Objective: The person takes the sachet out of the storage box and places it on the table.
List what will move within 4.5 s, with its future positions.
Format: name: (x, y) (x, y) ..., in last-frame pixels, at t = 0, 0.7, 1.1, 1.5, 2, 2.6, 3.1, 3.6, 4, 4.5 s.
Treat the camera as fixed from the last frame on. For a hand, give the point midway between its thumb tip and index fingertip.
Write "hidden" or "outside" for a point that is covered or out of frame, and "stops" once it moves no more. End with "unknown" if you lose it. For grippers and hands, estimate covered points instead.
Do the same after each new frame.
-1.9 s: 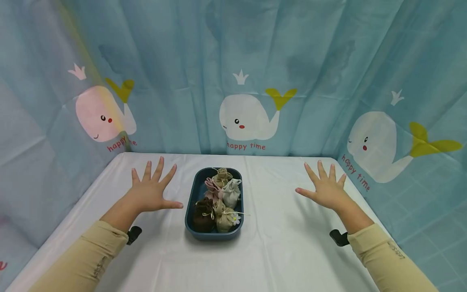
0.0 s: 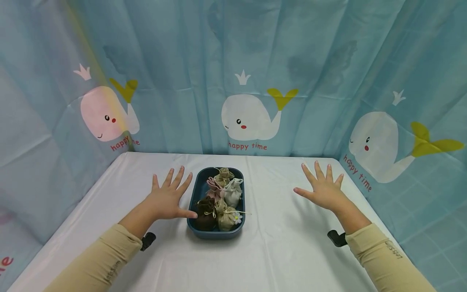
left hand: (189, 195) (197, 206) (197, 208) (196, 210) unknown

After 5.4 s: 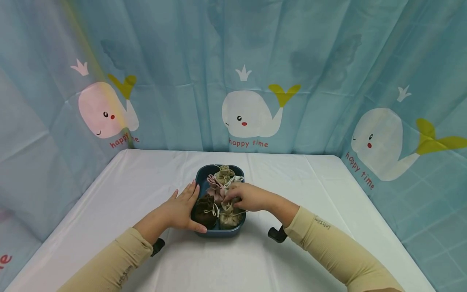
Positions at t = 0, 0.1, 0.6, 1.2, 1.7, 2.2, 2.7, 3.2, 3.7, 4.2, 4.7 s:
beige drawstring sachet: (229, 217) (230, 217) (230, 216) (231, 218) (230, 217) (232, 212) (239, 201) (252, 190) (265, 184) (270, 187) (272, 190)
right hand: (223, 205) (224, 205) (228, 209) (229, 207) (230, 203) (232, 195) (240, 184) (257, 172) (269, 169) (273, 173) (275, 178)

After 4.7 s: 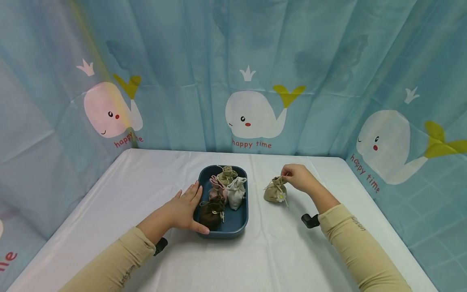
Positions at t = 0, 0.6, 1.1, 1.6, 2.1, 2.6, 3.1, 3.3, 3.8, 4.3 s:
right hand: (279, 179) (279, 180) (279, 174) (262, 173) (245, 175) (236, 180) stops

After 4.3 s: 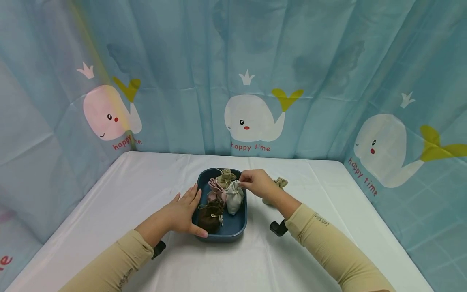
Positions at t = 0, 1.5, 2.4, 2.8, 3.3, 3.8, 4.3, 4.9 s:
white drawstring sachet: (234, 198) (249, 183) (276, 171) (292, 169) (304, 172) (305, 181) (299, 187) (298, 191)
right hand: (234, 186) (252, 170) (283, 158) (300, 156) (313, 161) (313, 170) (307, 177) (305, 183)

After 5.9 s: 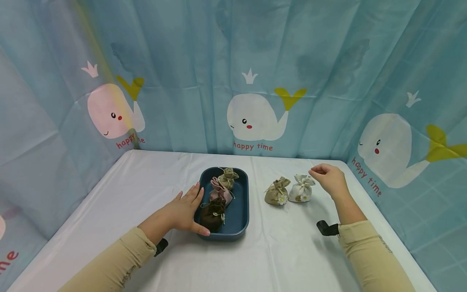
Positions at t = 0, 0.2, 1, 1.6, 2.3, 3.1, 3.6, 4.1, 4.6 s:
right hand: (308, 172) (306, 169) (289, 163) (269, 164) (241, 176) (217, 188) (212, 196) (213, 199) (216, 202)

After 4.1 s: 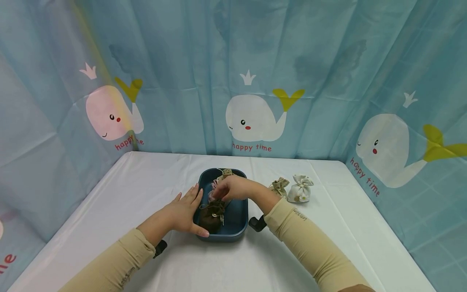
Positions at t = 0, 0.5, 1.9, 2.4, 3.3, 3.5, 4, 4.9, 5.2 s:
dark brown drawstring sachet: (211, 217) (212, 217) (215, 217) (220, 214) (237, 201) (243, 198) (258, 195) (269, 204) (269, 210)
right hand: (212, 200) (215, 203) (215, 200) (221, 196) (242, 184) (249, 182) (265, 179) (274, 190) (274, 195)

